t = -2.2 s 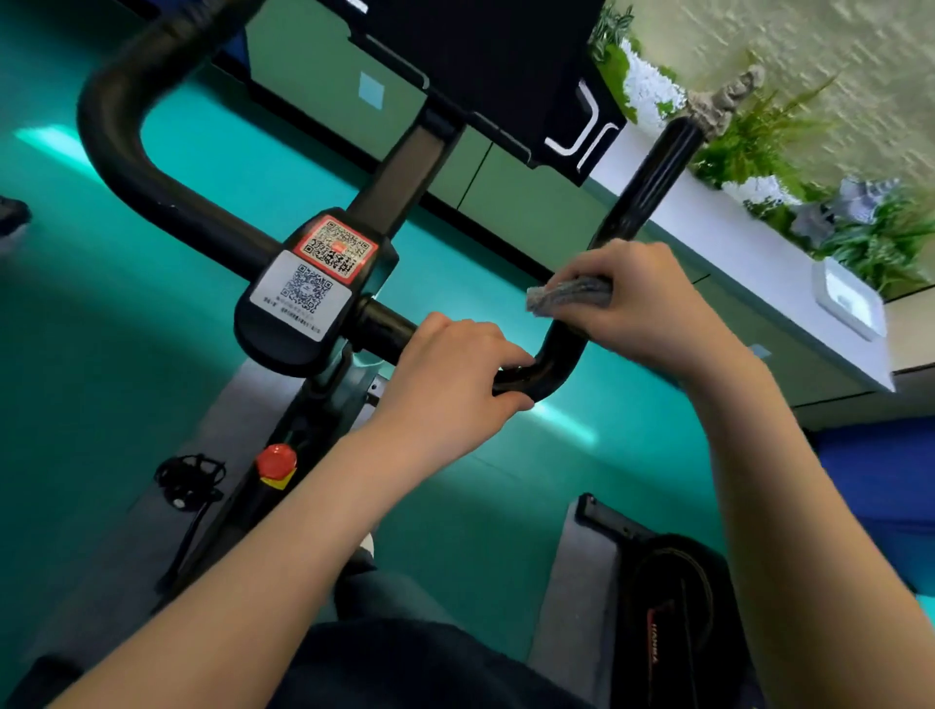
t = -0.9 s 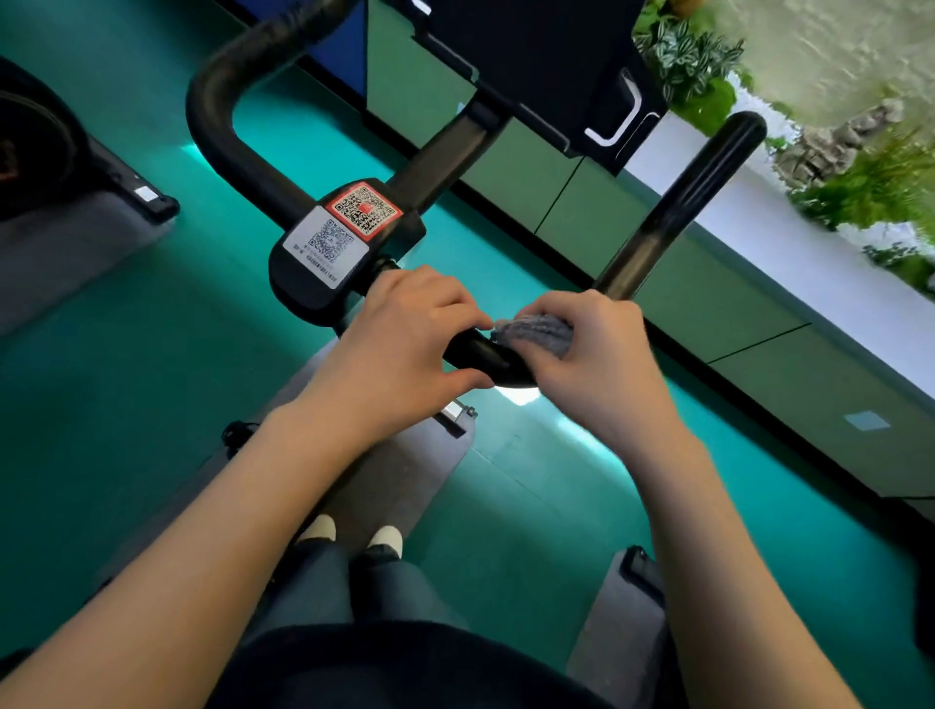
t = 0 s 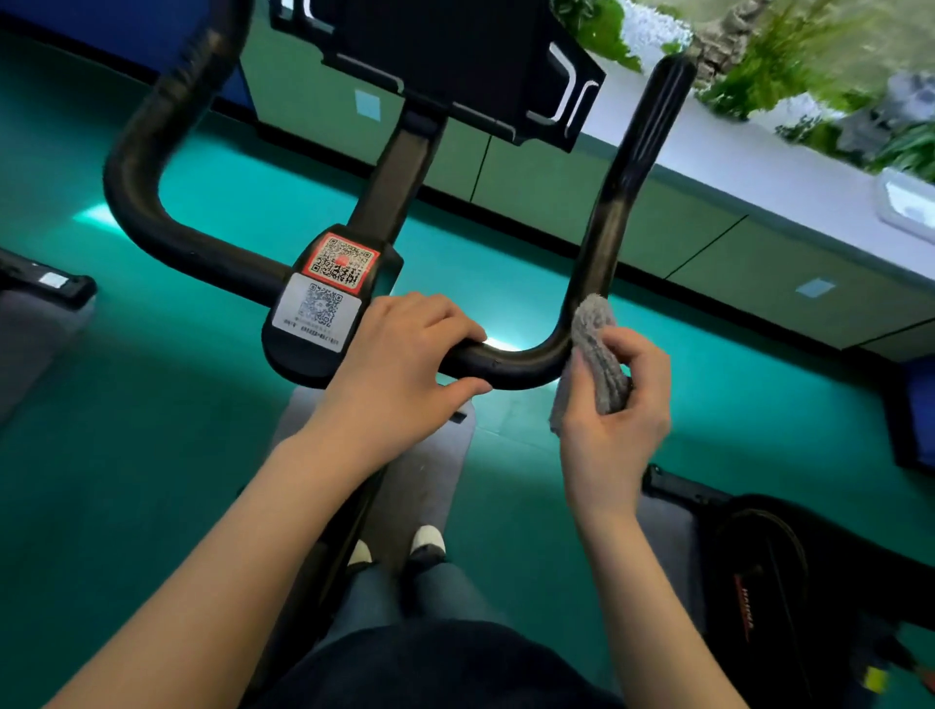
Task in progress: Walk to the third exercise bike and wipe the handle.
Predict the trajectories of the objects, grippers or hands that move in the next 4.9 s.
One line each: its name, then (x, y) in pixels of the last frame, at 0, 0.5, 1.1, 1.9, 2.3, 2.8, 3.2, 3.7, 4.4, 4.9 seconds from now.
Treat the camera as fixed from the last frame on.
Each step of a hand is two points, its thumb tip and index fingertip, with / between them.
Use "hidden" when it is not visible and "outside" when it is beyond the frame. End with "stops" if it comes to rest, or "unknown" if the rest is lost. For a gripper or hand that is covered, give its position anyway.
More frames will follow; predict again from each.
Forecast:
grey cleaning cloth: (596, 363) (556, 421) (536, 411) (482, 432) (422, 426) (403, 430) (542, 384) (463, 333) (394, 364) (547, 429)
left hand: (487, 386)/(480, 341) (493, 387)/(479, 339) (488, 388)/(483, 336) (462, 382)/(468, 323) (402, 357)/(405, 291) (372, 352)/(385, 297) (380, 351)/(383, 306) (380, 358)/(375, 267) (350, 383)/(348, 269) (363, 380)/(353, 269)
right hand: (585, 355)/(599, 336) (583, 387)/(596, 385) (550, 384)/(570, 368) (491, 402)/(508, 398) (425, 391)/(439, 388) (401, 398)/(413, 394) (530, 367)/(542, 361) (445, 334)/(445, 313) (384, 379)/(373, 346) (534, 423)/(555, 404)

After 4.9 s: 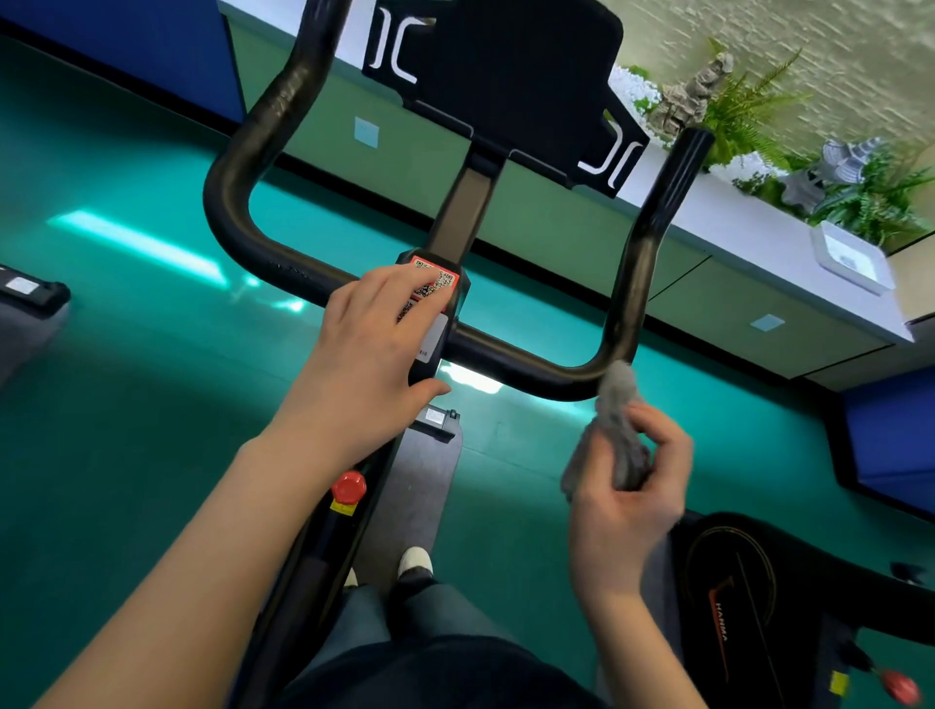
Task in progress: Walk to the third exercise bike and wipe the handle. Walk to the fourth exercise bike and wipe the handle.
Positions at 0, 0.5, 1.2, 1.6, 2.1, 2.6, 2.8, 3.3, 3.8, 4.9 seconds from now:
grey cleaning cloth: (617, 433) (490, 419) (476, 388) (488, 313) (596, 341) (672, 465) (737, 529) outside (893, 573) (854, 264)
left hand: (442, 389)/(441, 289) (429, 396)/(440, 291) (417, 386)/(443, 290) (439, 385)/(439, 295) (449, 377)/(444, 298) (556, 445)/(553, 377) (628, 495)/(622, 431) (729, 600)/(719, 553) (713, 500)/(691, 466) (742, 280)/(716, 266)
right hand: (603, 428)/(624, 411) (486, 406)/(508, 401) (460, 376)/(464, 357) (486, 318)/(466, 305) (586, 342)/(569, 327) (671, 442)/(688, 426) (727, 504)/(753, 492) outside (878, 552)/(900, 541) (841, 258)/(855, 242)

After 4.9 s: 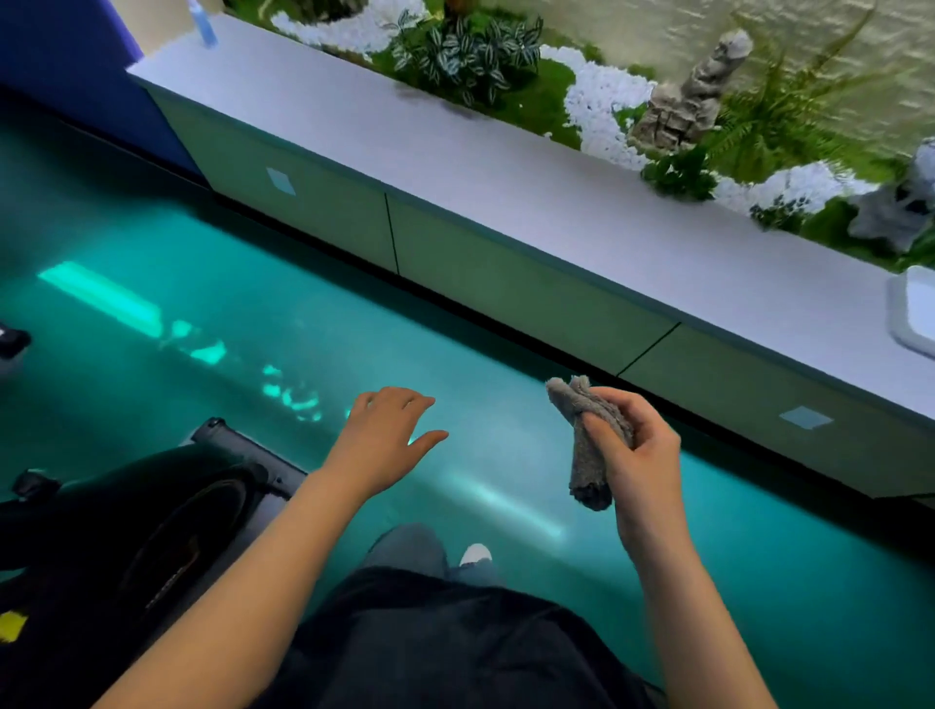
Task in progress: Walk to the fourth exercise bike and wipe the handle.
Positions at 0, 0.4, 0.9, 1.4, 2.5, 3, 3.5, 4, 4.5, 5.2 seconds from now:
grey cleaning cloth: (590, 437) (514, 240) (444, 117) (350, 15) outside outside outside outside outside outside
left hand: (442, 427)/(432, 394) (413, 314)/(396, 301) (355, 199)/(330, 187) (303, 120)/(261, 106) (15, 72)/outside outside outside outside outside outside
right hand: (582, 419)/(583, 397) (507, 232)/(501, 207) (435, 112)/(425, 90) (340, 8)/outside outside outside outside outside outside outside

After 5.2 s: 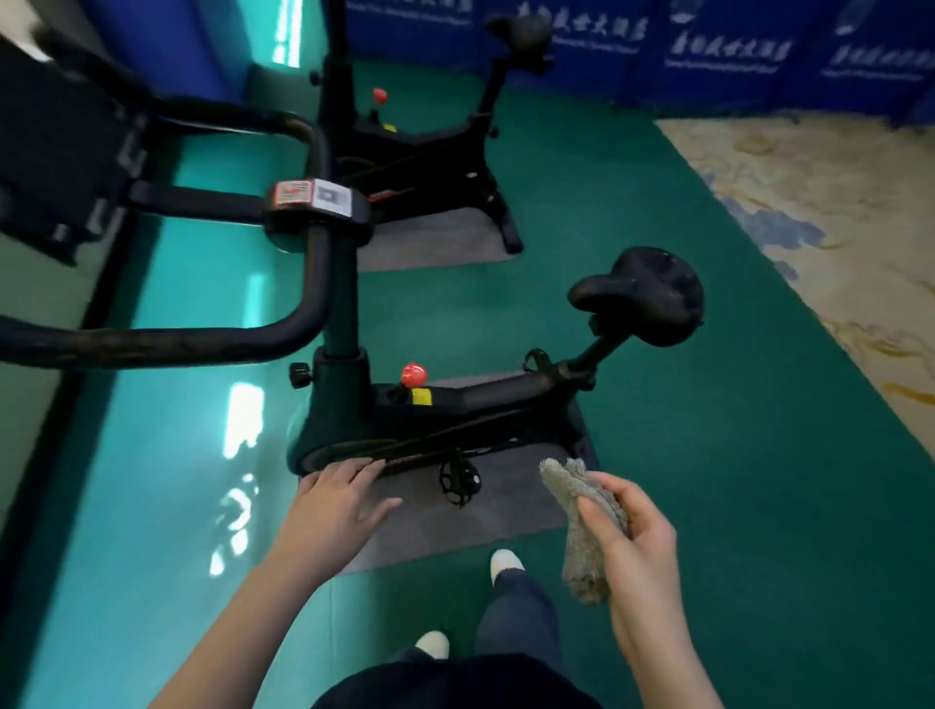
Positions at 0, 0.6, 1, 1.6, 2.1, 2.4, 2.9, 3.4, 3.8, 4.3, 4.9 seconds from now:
grey cleaning cloth: (584, 523) (522, 356) (416, 342) (125, 268) outside outside (5, 313) (66, 304) outside outside (8, 380)
left hand: (398, 494)/(385, 453) (375, 500)/(344, 493) (275, 523)/(258, 524) (29, 391)/outside outside outside outside (3, 347)/outside (21, 352)/outside (61, 365)/outside (109, 399)/(56, 402)
right hand: (576, 502)/(578, 481) (503, 348)/(497, 332) (398, 342)/(384, 322) (114, 269)/(66, 247) outside outside outside (41, 321)/outside outside outside (44, 370)/(10, 393)

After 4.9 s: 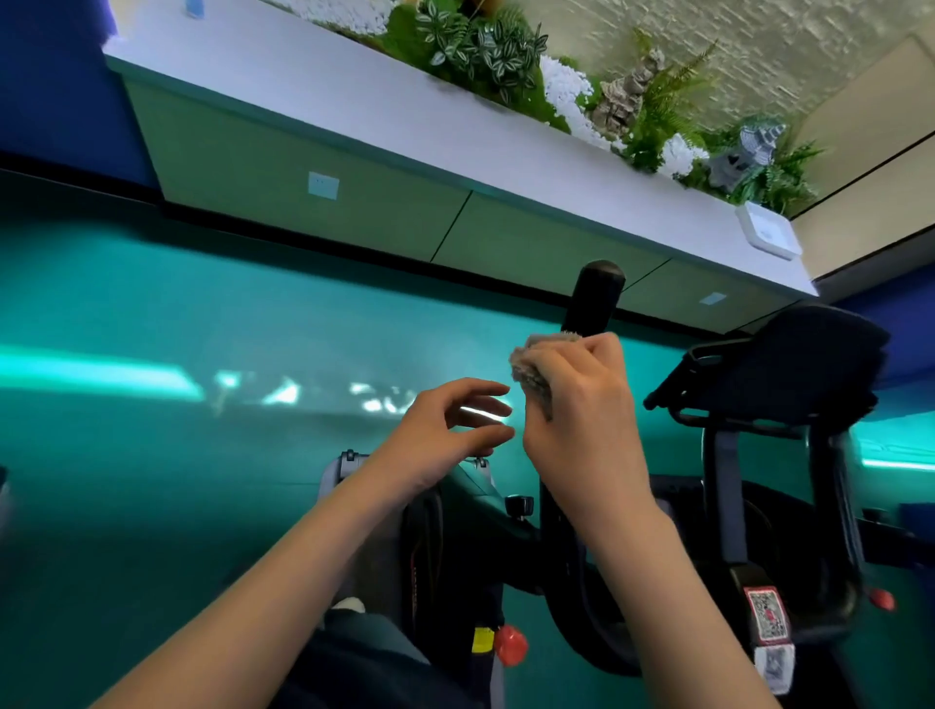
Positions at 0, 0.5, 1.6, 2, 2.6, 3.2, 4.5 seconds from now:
grey cleaning cloth: (536, 371) (606, 443) (598, 352) (580, 396) (605, 453) (626, 545) (602, 441)
left hand: (512, 429)/(513, 391) (540, 425)/(545, 382) (553, 407)/(561, 377) (550, 408)/(553, 402) (567, 399)/(567, 364) (567, 396)/(568, 364) (568, 521)/(542, 482)
right hand: (544, 394)/(525, 373) (588, 436)/(596, 398) (605, 315)/(603, 287) (586, 362)/(573, 336) (594, 430)/(591, 402) (603, 512)/(603, 488) (565, 439)/(566, 425)

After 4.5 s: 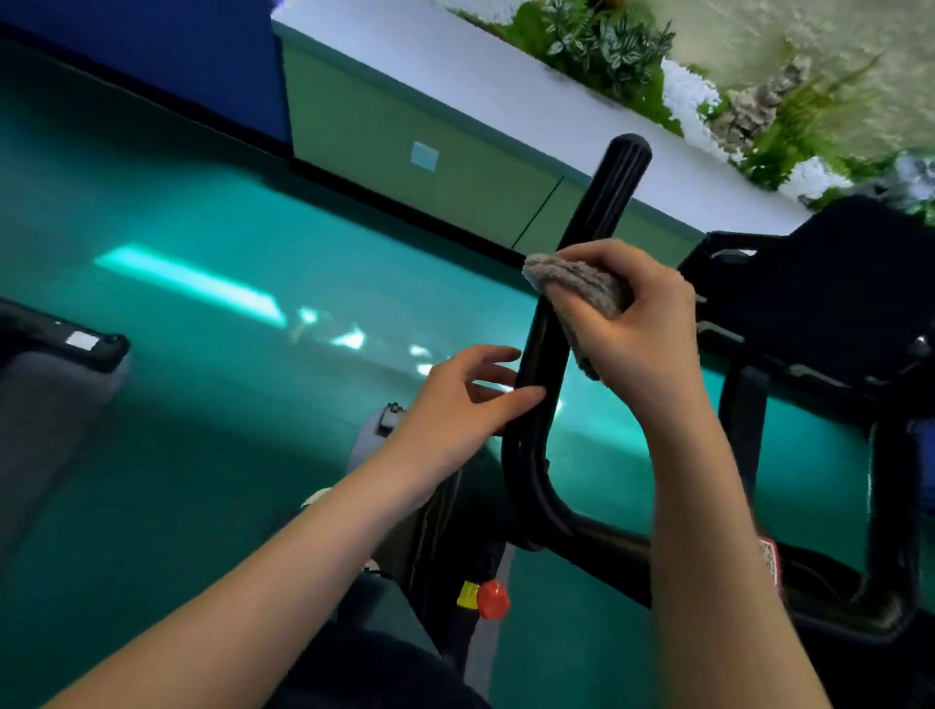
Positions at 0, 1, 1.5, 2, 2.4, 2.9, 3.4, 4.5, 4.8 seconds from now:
grey cleaning cloth: (581, 289) (498, 344) (530, 401) (611, 431) (581, 429) (573, 452) (645, 457) (637, 509) (589, 485)
left hand: (540, 389)/(527, 357) (532, 436)/(520, 413) (518, 454)/(508, 427) (522, 441)/(515, 389) (523, 425)/(522, 368) (519, 407)/(519, 353) (527, 401)/(527, 360) (541, 425)/(530, 367) (544, 425)/(530, 367)
right hand: (544, 282)/(547, 264) (504, 359)/(491, 359) (506, 424)/(494, 416) (595, 406)/(597, 392) (568, 382)/(567, 389) (541, 412)/(548, 415) (615, 446)/(619, 443) (638, 516)/(617, 493) (583, 489)/(567, 474)

